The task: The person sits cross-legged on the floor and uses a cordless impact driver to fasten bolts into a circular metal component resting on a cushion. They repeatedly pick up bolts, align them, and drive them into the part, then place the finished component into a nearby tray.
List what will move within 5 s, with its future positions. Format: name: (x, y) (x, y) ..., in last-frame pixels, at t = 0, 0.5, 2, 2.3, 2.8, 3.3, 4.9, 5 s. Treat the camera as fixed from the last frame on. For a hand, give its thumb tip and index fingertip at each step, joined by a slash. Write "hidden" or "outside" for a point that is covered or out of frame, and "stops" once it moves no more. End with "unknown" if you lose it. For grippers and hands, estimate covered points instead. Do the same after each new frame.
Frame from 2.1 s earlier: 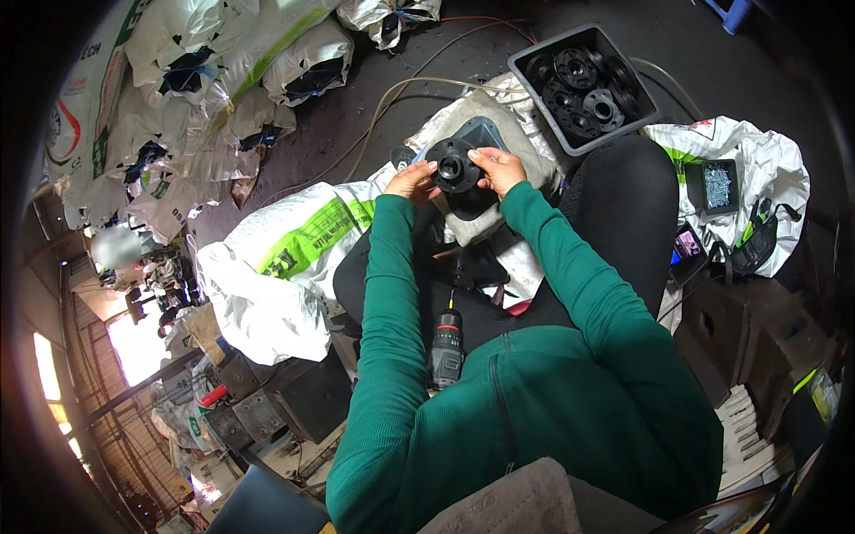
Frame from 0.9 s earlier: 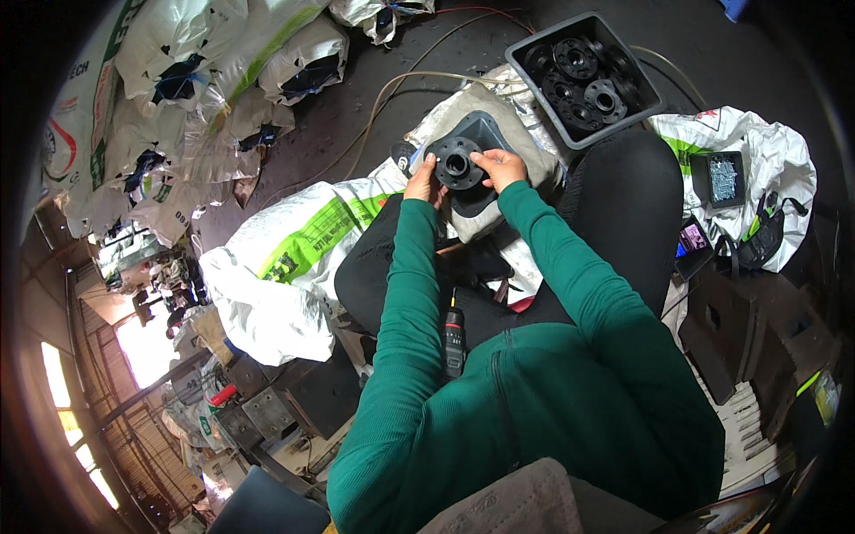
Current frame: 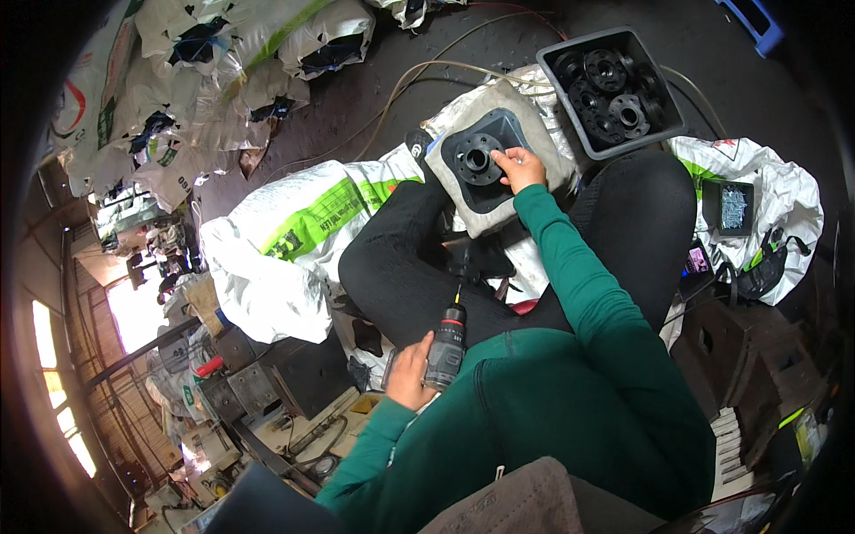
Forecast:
cordless drill: (445, 350) (383, 214) (428, 195) (407, 169) (409, 163) (420, 162) (400, 258) (400, 258)
handful of silver screws: hidden hidden hidden (513, 166) (515, 168) (518, 163) (508, 214) (508, 214)
left hand: (434, 377)/(433, 336) (407, 237)/(399, 231) (435, 213)/(418, 173) (416, 197)/(409, 175) (417, 190)/(411, 164) (427, 191)/(417, 170) (421, 299)/(409, 266) (420, 300)/(408, 266)
right hand: (493, 154)/(502, 156) (494, 151)/(503, 153) (489, 155)/(499, 158) (488, 157)/(497, 160) (489, 161)/(500, 163) (492, 158)/(503, 160) (493, 197)/(479, 191) (493, 197)/(479, 191)

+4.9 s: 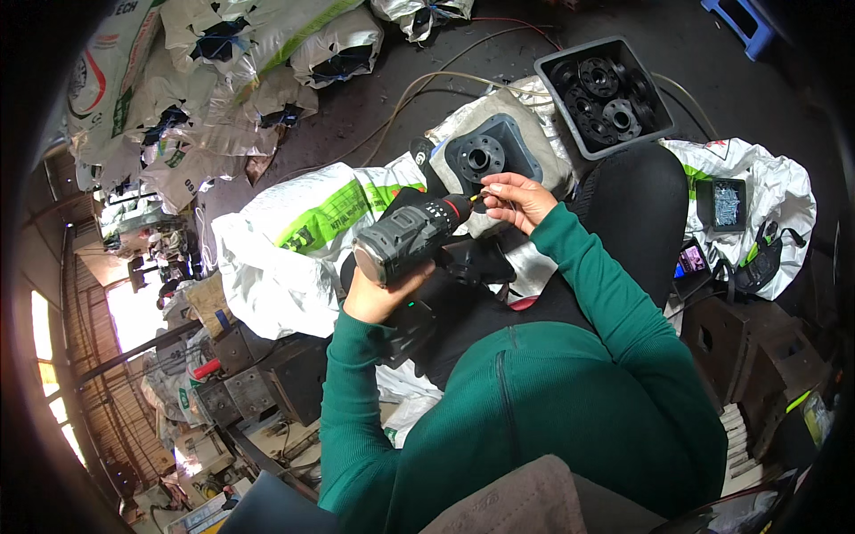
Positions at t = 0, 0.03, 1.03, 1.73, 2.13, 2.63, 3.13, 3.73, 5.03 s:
cordless drill: (407, 238) (407, 238) (419, 234) (436, 241) (416, 194) (425, 177) (431, 189) (426, 195) (413, 211)
handful of silver screws: (509, 203) (509, 203) (508, 202) (503, 206) hidden hidden hidden (517, 165) (509, 190)
left hand: (426, 276)/(416, 245) (425, 277)/(415, 246) (442, 262)/(431, 228) (434, 259)/(436, 214) (429, 222)/(420, 192) (433, 203)/(425, 178) (435, 216)/(434, 189) (441, 227)/(434, 200) (430, 248)/(416, 216)
right hand: (495, 186)/(482, 182) (495, 186)/(482, 182) (498, 173)/(490, 175) (493, 178)/(487, 185) (513, 162)/(512, 168) (499, 162)/(503, 166) (498, 162)/(502, 168) (497, 158)/(504, 160) (495, 172)/(484, 170)

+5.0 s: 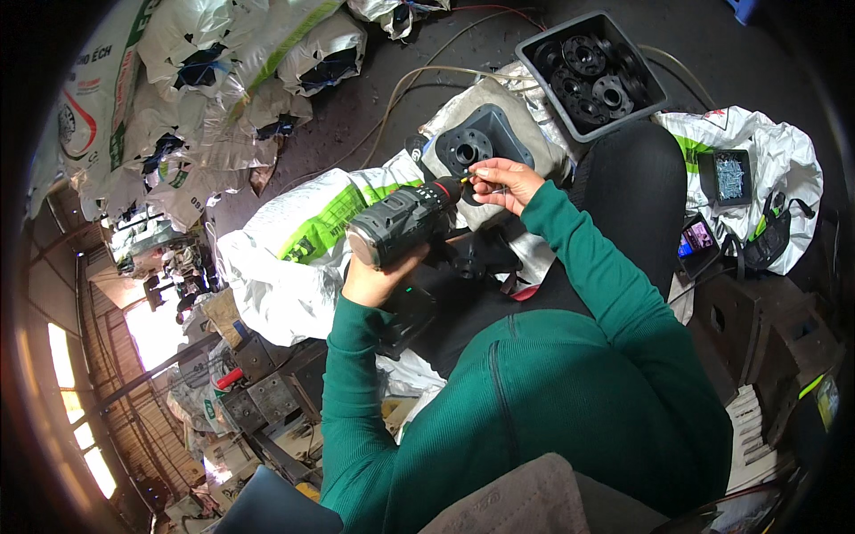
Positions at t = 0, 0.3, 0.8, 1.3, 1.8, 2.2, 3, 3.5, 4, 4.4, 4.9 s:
cordless drill: (401, 222) (393, 227) (410, 218) (426, 183) (434, 180) (439, 181) (433, 216) (430, 224) (406, 225) (409, 222) (425, 225)
left hand: (421, 257)/(405, 226) (406, 268)/(400, 241) (420, 251)/(413, 218) (443, 206)/(436, 178) (442, 202)/(435, 177) (447, 201)/(443, 176) (447, 250)/(440, 218) (450, 257)/(437, 221) (427, 256)/(414, 224) (430, 256)/(420, 222) (432, 246)/(425, 203)
right hand: (483, 171)/(473, 170) (485, 177)/(475, 183) (486, 176)/(476, 187) (487, 172)/(490, 174) (481, 173)/(486, 177) (478, 180)/(483, 183) (505, 160)/(487, 162) (496, 153)/(474, 160) (485, 169)/(477, 161) stops

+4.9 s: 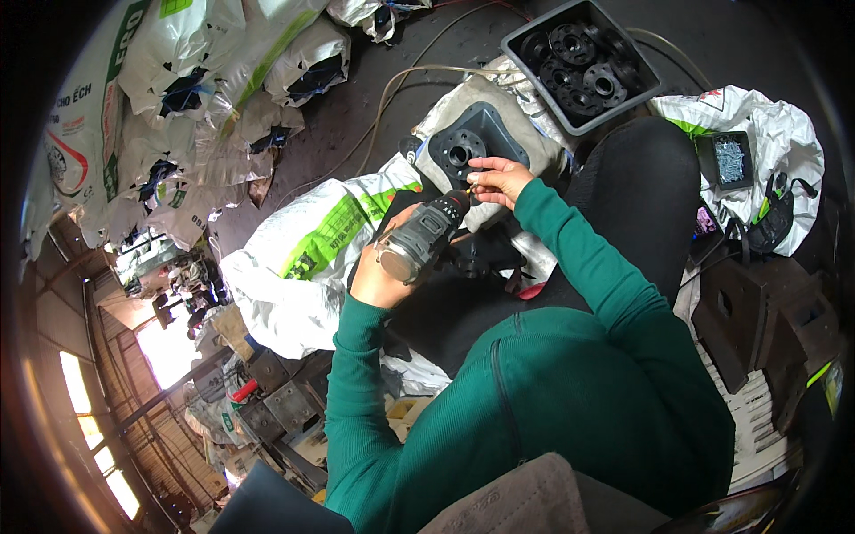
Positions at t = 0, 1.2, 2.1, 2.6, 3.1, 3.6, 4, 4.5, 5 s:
cordless drill: (421, 236) (409, 154) (447, 312) (480, 345) (474, 340) stops
black round flange: (461, 152) (466, 161) (457, 178) (468, 243) hidden hidden hidden hidden hidden
black square plastic horn: (485, 131) (485, 131) (469, 148) (456, 239) hidden hidden hidden hidden hidden
left hand: (430, 257)/(419, 215) (419, 178)/(417, 156) (452, 336)/(448, 298) (487, 361)/(465, 323) (315, 269)/(307, 268) (357, 265)/(350, 265) (313, 281)/(311, 283) (299, 269)/(299, 277) (291, 272)/(294, 284)
right hand: (475, 174)/(472, 166) (475, 163)/(483, 162) (470, 175)/(479, 169) (474, 251)/(478, 245) (503, 223)/(505, 220) (505, 208)/(504, 207) (499, 178)/(499, 177) (642, 47)/(627, 37) (587, 100)/(594, 92)

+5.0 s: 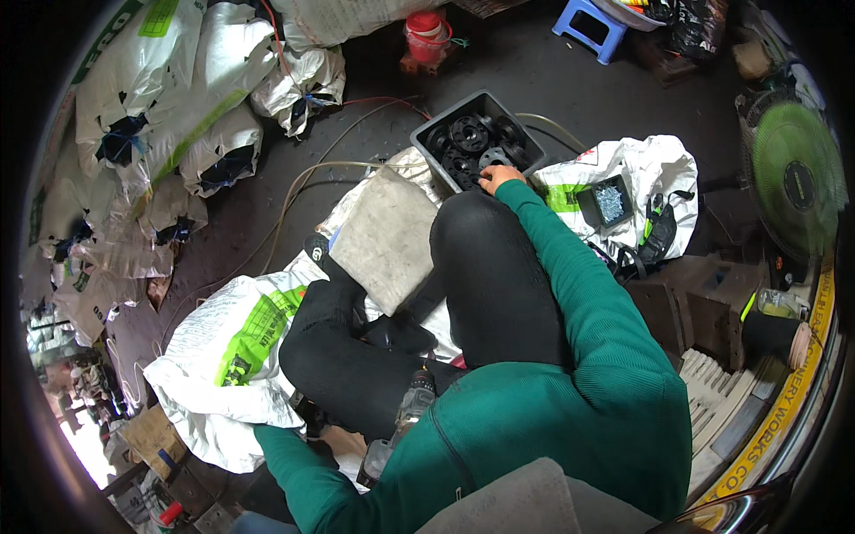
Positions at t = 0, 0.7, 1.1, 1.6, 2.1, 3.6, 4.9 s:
cordless drill: (410, 407) (410, 407) (410, 407) (421, 414) (390, 398) (350, 348) (318, 286)
black round flange: hidden (471, 141) (390, 223) (381, 241) stops
black square plastic horn: hidden (211, 295) (400, 248) (394, 261) (396, 257) (392, 222) (390, 219)
left hand: (204, 374)/(208, 389) (180, 338)/(172, 328) (362, 233)/(337, 240) (407, 457)/(399, 424) (410, 415)/(381, 385) (383, 372)/(355, 347) (342, 306)/(324, 287)
right hand: (480, 182)/(486, 174) (479, 132)/(492, 142) (399, 201)/(411, 213) (383, 221)/(407, 226) (412, 202)/(407, 213) (409, 265)/(397, 266) (402, 225)/(411, 233)

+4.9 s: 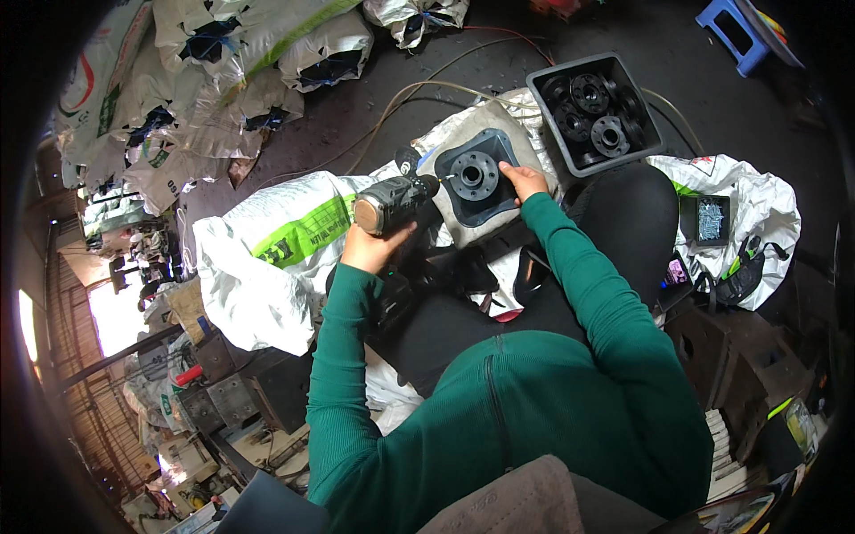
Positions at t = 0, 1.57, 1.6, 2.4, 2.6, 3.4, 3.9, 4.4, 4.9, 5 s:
cordless drill: (393, 204) (391, 184) (391, 185) (408, 173) (410, 175) (431, 230) (420, 237) (401, 251) (394, 258) (397, 265)
left hand: (411, 231)/(399, 207) (403, 213)/(398, 188) (402, 213)/(398, 189) (421, 195)/(416, 178) (420, 204)/(415, 179) (452, 270)/(438, 233) (443, 274)/(428, 236) (424, 288)/(408, 254) (410, 299)/(401, 267) (411, 307)/(403, 271)
right hand: (498, 164)/(505, 175) (470, 176)/(473, 180) (470, 177)/(473, 180) (481, 176)/(489, 178) (482, 178)/(490, 180) (531, 167)/(492, 184) (515, 171)/(489, 178) (493, 201)/(480, 192) (490, 221)/(471, 208) (492, 230)/(472, 220)

